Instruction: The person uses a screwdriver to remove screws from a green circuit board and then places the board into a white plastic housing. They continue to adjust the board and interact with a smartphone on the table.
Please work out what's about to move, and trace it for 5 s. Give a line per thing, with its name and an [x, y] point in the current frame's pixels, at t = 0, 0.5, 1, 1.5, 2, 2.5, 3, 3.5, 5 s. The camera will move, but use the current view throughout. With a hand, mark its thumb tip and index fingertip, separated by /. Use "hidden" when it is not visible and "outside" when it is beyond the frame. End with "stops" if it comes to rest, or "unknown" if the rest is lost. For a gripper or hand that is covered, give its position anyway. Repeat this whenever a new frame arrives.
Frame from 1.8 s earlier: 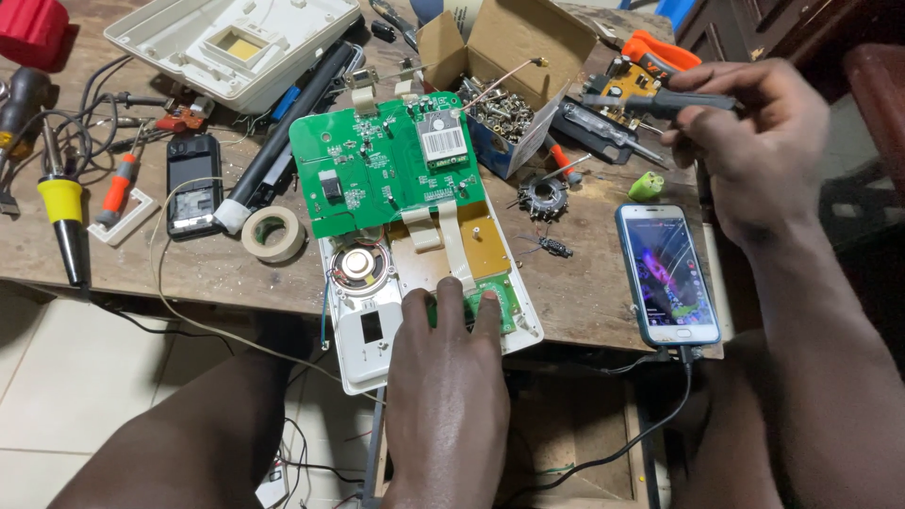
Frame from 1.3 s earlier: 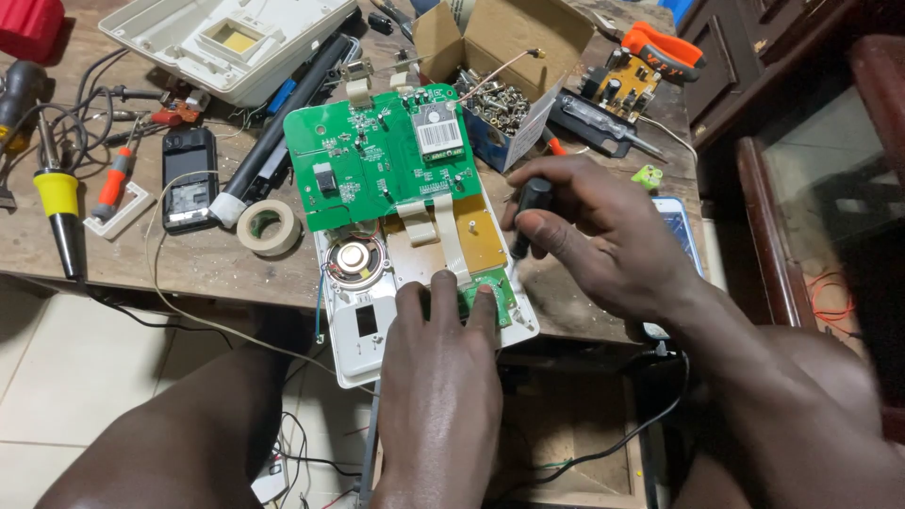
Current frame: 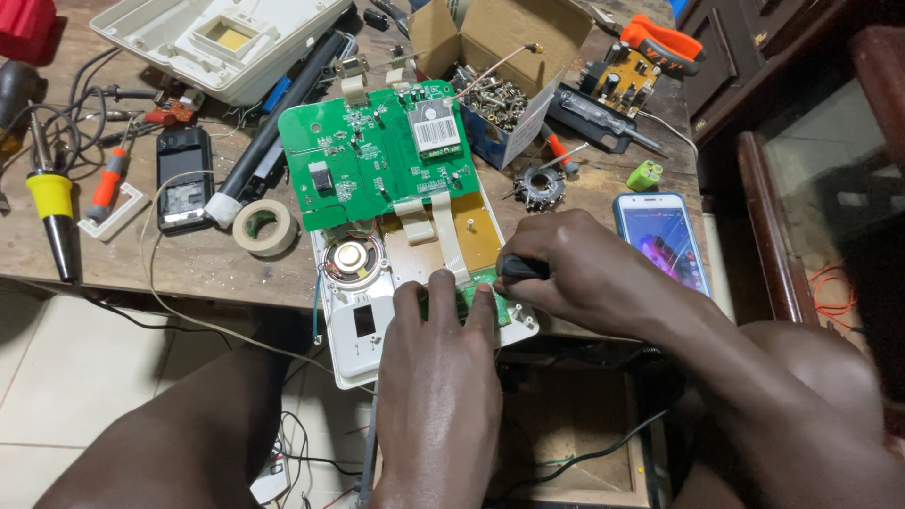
black-handled screwdriver: [518, 269] [514, 267] [512, 264] [511, 259] [518, 256] [560, 200] [536, 205] [532, 206] [519, 242]
left hand: [470, 339]/[479, 284] [468, 339]/[476, 283] [468, 341]/[478, 291] [472, 361]/[478, 286] [469, 343]/[477, 283] [463, 341]/[474, 280] [468, 338]/[475, 283] [469, 338]/[476, 282] [472, 331]/[474, 292]
right hand: [512, 288]/[511, 281] [518, 281]/[524, 276] [514, 279]/[517, 270] [524, 278]/[528, 274] [498, 280]/[529, 274] [547, 179]/[527, 208] [514, 192]/[516, 210] [508, 203]/[508, 216] [494, 263]/[500, 232]

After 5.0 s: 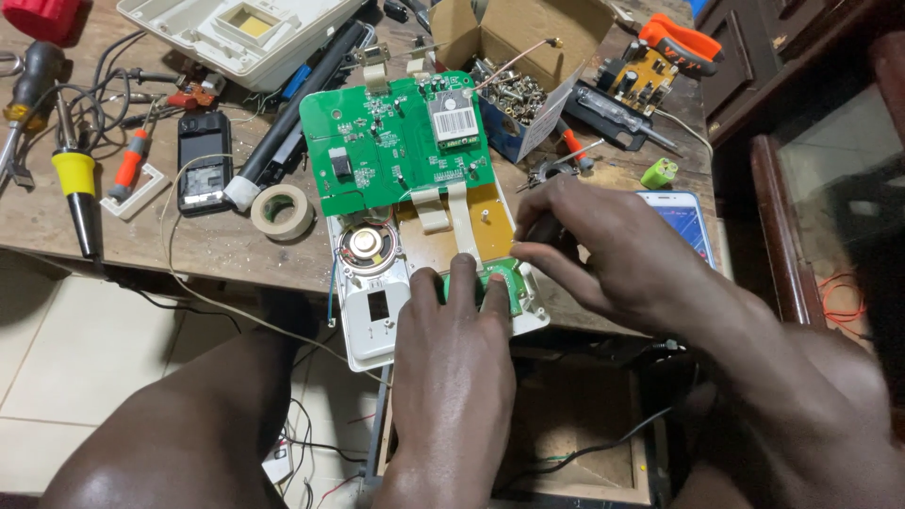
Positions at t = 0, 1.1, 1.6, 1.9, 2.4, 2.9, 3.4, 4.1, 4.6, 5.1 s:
black-handled screwdriver: [540, 233] [538, 235] [534, 241] [534, 242] [545, 242] [530, 253] [540, 242] [532, 252] [523, 244] [664, 156]
left hand: [487, 322]/[490, 284] [492, 319]/[494, 274] [490, 318]/[492, 277] [487, 319]/[488, 273] [487, 317]/[490, 272] [485, 317]/[491, 281] [483, 329]/[495, 271] [473, 338]/[498, 273] [473, 342]/[498, 271] [464, 340]/[492, 272]
right hand: [515, 253]/[521, 223] [509, 253]/[515, 210] [498, 256]/[511, 220] [495, 257]/[509, 216] [506, 251]/[548, 243] [525, 287]/[547, 265] [513, 240]/[522, 196] [542, 270]/[534, 258] [535, 261]/[525, 244] [625, 177]/[634, 176]

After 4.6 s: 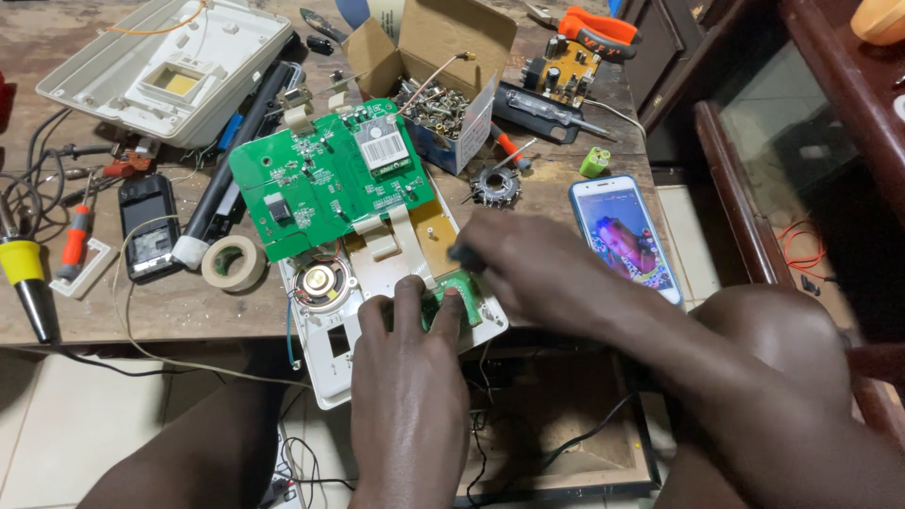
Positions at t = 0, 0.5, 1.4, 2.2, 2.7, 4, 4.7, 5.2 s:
black-handled screwdriver: [467, 256] [584, 148] [661, 159] [655, 188] [651, 189] [656, 189] stops
left hand: [432, 361]/[446, 287] [424, 360]/[440, 289] [415, 367]/[434, 291] [415, 365]/[428, 291] stops
right hand: [480, 270]/[469, 256] [551, 174]/[561, 171] [622, 194]/[668, 188] [626, 253]/[626, 194] [614, 254]/[639, 211] [631, 260]/[622, 197] [623, 255]/[624, 195] [618, 236]/[624, 191]

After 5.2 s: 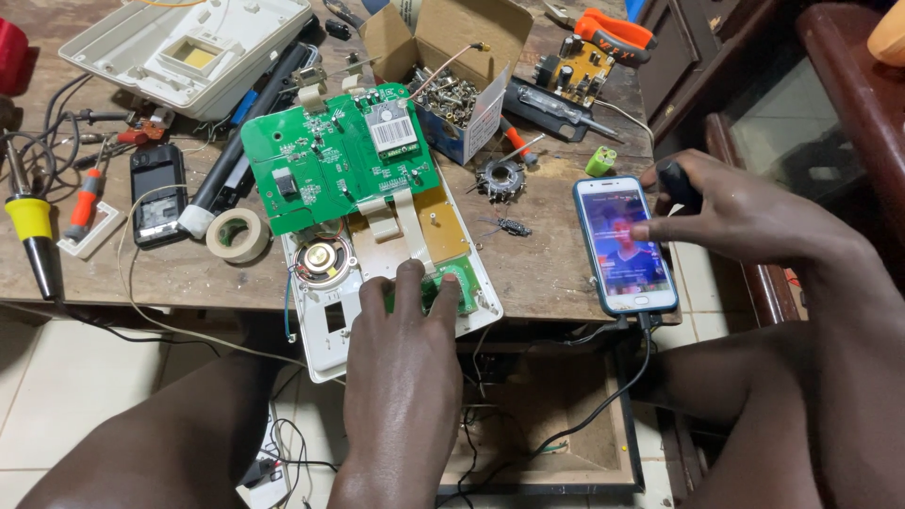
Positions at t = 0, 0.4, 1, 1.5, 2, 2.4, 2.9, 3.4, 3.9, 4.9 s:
black-handled screwdriver: [676, 185] [693, 151] [680, 119] [575, 150] [503, 177] [569, 144] [582, 144] [562, 143] [557, 155] [568, 159]
ring magnet covered with screws: [501, 178] [501, 178] [501, 178] [501, 178] [500, 188] [528, 159] [535, 170] [523, 182] [517, 189] [519, 190]
right hand: [635, 234]/[642, 191] [650, 169]/[664, 184] [633, 133]/[651, 140] [540, 165]/[547, 170] [502, 201]/[508, 195] [544, 172]/[559, 190] [561, 151]/[578, 169] [542, 154]/[538, 166] [539, 181]/[539, 170] [550, 182]/[547, 180]

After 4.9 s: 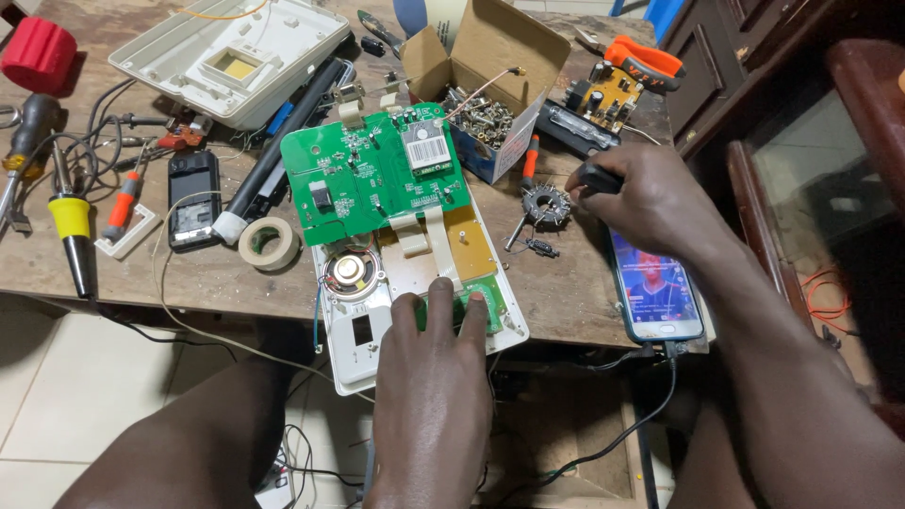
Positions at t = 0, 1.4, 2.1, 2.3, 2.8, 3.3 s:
black-handled screwdriver: [597, 180] [635, 167] [682, 200] [698, 188] [685, 192] [562, 230]
right hand: [578, 201]/[574, 199] [603, 180]/[616, 199] [648, 259]/[672, 223] [658, 236]/[696, 213] [651, 229]/[660, 206] [541, 251]/[549, 220]

